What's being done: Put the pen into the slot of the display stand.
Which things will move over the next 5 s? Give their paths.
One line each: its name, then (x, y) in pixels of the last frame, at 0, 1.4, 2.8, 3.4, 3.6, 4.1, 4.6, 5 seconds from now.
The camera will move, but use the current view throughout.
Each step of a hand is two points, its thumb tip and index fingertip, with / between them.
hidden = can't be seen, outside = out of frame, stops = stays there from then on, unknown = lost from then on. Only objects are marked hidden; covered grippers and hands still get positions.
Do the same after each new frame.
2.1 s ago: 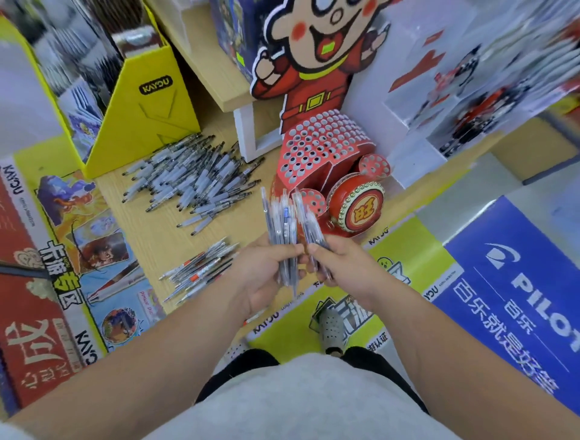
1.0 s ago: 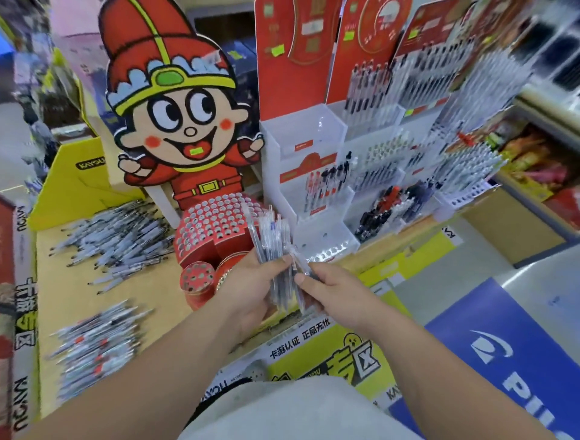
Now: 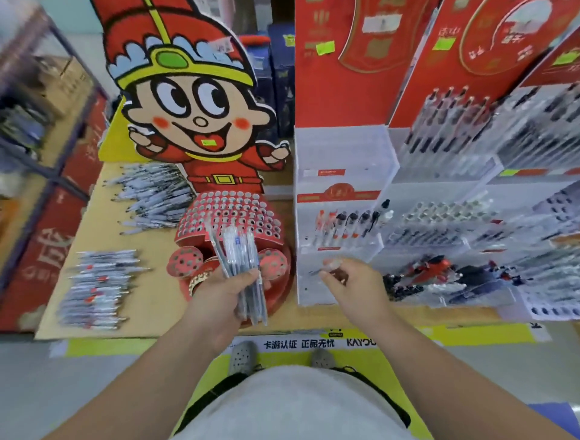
bunch of clear pens: (242, 270) (251, 269) (256, 262) (268, 266) (271, 266) (275, 266) stops
clear pen: (322, 269) (310, 277) (301, 278) stops
clear pen: hidden hidden hidden (287, 276) (291, 276) (296, 274) (299, 273) (303, 270)
left hand: (255, 272)/(257, 259) (263, 274)/(271, 262) (269, 269)/(274, 256) (283, 282)/(291, 269) (287, 284)/(292, 270) (293, 283)/(298, 265) (297, 284)/(304, 267) (298, 281)/(303, 268)
right hand: (323, 272)/(323, 272) (302, 287)/(311, 272) (347, 256)/(354, 261) (302, 261)/(304, 260) (307, 258)/(306, 263) (310, 255)/(311, 262) (314, 258)/(310, 254) (322, 248)/(315, 252)

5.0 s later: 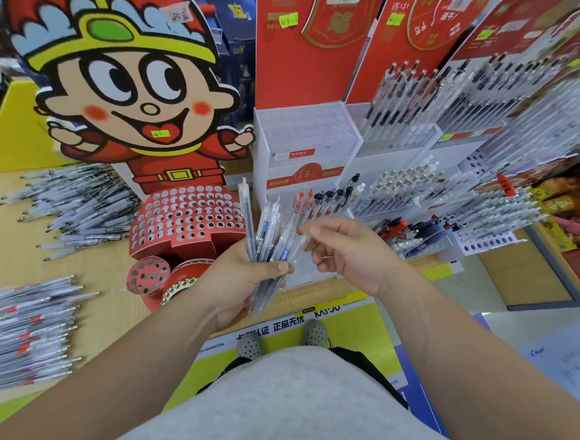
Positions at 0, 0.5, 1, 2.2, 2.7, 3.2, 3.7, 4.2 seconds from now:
bunch of clear pens: (267, 254) (240, 255) (233, 262) (259, 250) (232, 249) (232, 260) (227, 262) (242, 257)
clear pen: (292, 254) (310, 255) (296, 259) hidden hidden hidden hidden hidden
clear pen: hidden hidden hidden (280, 258) (324, 247) (299, 257) (296, 256) (290, 261)
left hand: (290, 266)/(291, 253) (260, 255)/(260, 243) (252, 264)/(254, 252) (279, 263)/(288, 251) (249, 255)/(253, 248) (250, 263)/(254, 251) (244, 266)/(247, 254) (258, 266)/(264, 253)
right hand: (308, 229)/(301, 235) (336, 232)/(330, 233) (300, 252)/(299, 244) (286, 239)/(290, 245) (338, 226)/(348, 230) (303, 248)/(316, 249) (304, 252)/(299, 243) (302, 257)/(302, 239)

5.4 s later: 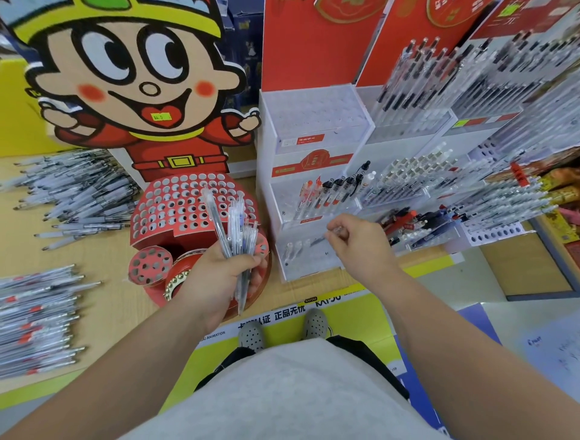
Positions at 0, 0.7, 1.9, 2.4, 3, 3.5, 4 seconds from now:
bunch of clear pens: (238, 249) (240, 253) (259, 253) (310, 238) (300, 262) (290, 278) (290, 275)
clear pen: (319, 240) (318, 243) (303, 253) hidden hidden hidden hidden
clear pen: hidden hidden hidden (336, 245) (373, 234) (342, 238) (327, 243)
left hand: (257, 258)/(261, 248) (258, 262)/(261, 251) (278, 270)/(282, 262) (329, 254)/(332, 249) (318, 264)/(317, 256) (306, 279)/(304, 270) (310, 278)/(307, 268)
right hand: (329, 230)/(331, 225) (330, 228)/(331, 222) (317, 240)/(311, 225) (342, 230)/(341, 232) (379, 208)/(382, 204) (339, 228)/(334, 216) (325, 235)/(321, 235)

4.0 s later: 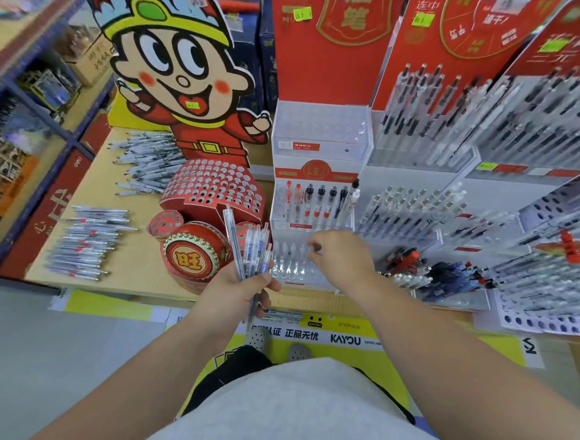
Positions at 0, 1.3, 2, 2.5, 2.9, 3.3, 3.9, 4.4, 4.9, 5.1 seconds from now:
bunch of clear pens: (251, 263) (287, 252) (255, 254) (249, 255) (251, 255) (250, 255) (273, 256) (308, 255) (263, 253) (265, 255)
clear pen: hidden (316, 263) (330, 247) (327, 247) (326, 246) (323, 252) hidden hidden hidden hidden
clear pen: hidden hidden hidden hidden hidden hidden hidden (331, 251) (354, 241) (345, 249)
left hand: (268, 273)/(271, 263) (304, 271)/(308, 266) (273, 265)/(276, 264) (266, 265)/(269, 264) (267, 265)/(271, 261) (266, 265)/(270, 261) (295, 274)/(296, 271) (331, 277)/(332, 284) (286, 262)/(281, 275) (286, 269)/(281, 279)
right hand: (311, 246)/(310, 245) (324, 245)/(326, 247) (329, 242)/(329, 232) (324, 242)/(325, 233) (326, 242)/(328, 232) (318, 252)/(320, 245) (314, 230)/(314, 227) (350, 236)/(337, 231) (365, 224)/(370, 220) (348, 238)/(351, 235)

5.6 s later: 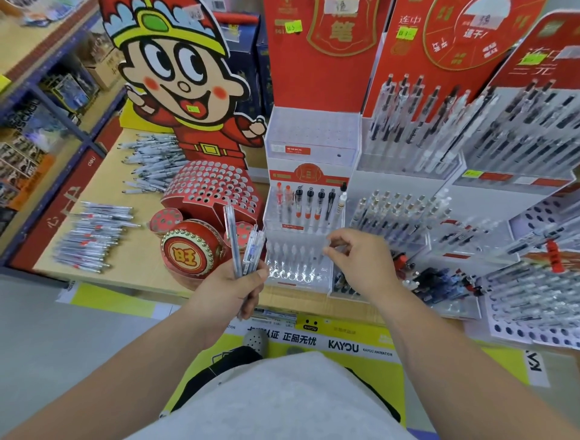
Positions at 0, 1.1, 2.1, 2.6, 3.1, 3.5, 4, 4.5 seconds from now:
bunch of clear pens: (246, 259) (285, 280) (256, 262) (246, 264) (247, 265) (250, 264) (253, 264) (261, 250)
clear pen: hidden (293, 251) (351, 240) (336, 248) (334, 251) (333, 255) (333, 256) hidden
left hand: (264, 271)/(265, 275) (297, 290)/(293, 291) (268, 270)/(253, 284) (251, 256)/(258, 273) (252, 257)/(260, 273) (256, 258)/(263, 273) (261, 259)/(268, 274) (274, 257)/(265, 271)
right hand: (325, 248)/(326, 239) (303, 217)/(306, 218) (363, 222)/(365, 218) (337, 244)/(338, 233) (334, 243)/(335, 232) (330, 253)/(332, 249) (327, 253)/(335, 247) (277, 229)/(292, 227)

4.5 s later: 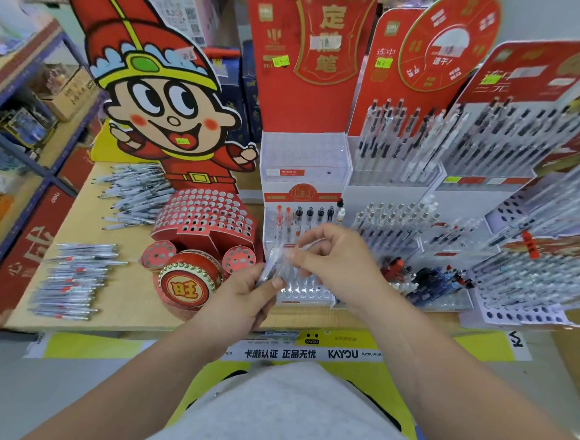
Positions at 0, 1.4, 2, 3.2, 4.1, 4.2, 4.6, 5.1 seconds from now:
bunch of clear pens: (269, 272) (196, 273) (196, 270) (240, 248) (213, 258) (214, 258) (227, 264) (252, 277)
clear pen: (282, 266) (268, 270) (269, 275) hidden hidden hidden hidden hidden
clear pen: hidden hidden hidden (278, 262) (277, 279) (276, 279) (258, 273) hidden
left hand: (282, 277)/(276, 293) (202, 275)/(201, 288) (201, 274)/(203, 285) (241, 251)/(250, 267) (213, 262)/(223, 281) (214, 263)/(222, 283) (225, 268)/(232, 291) (267, 259)/(272, 274)
right hand: (285, 250)/(298, 246) (272, 266)/(275, 256) (270, 276)/(271, 271) (303, 253)/(301, 250) (282, 276)/(280, 281) (280, 276)/(282, 280) (265, 260)/(271, 253) (291, 251)/(284, 246)

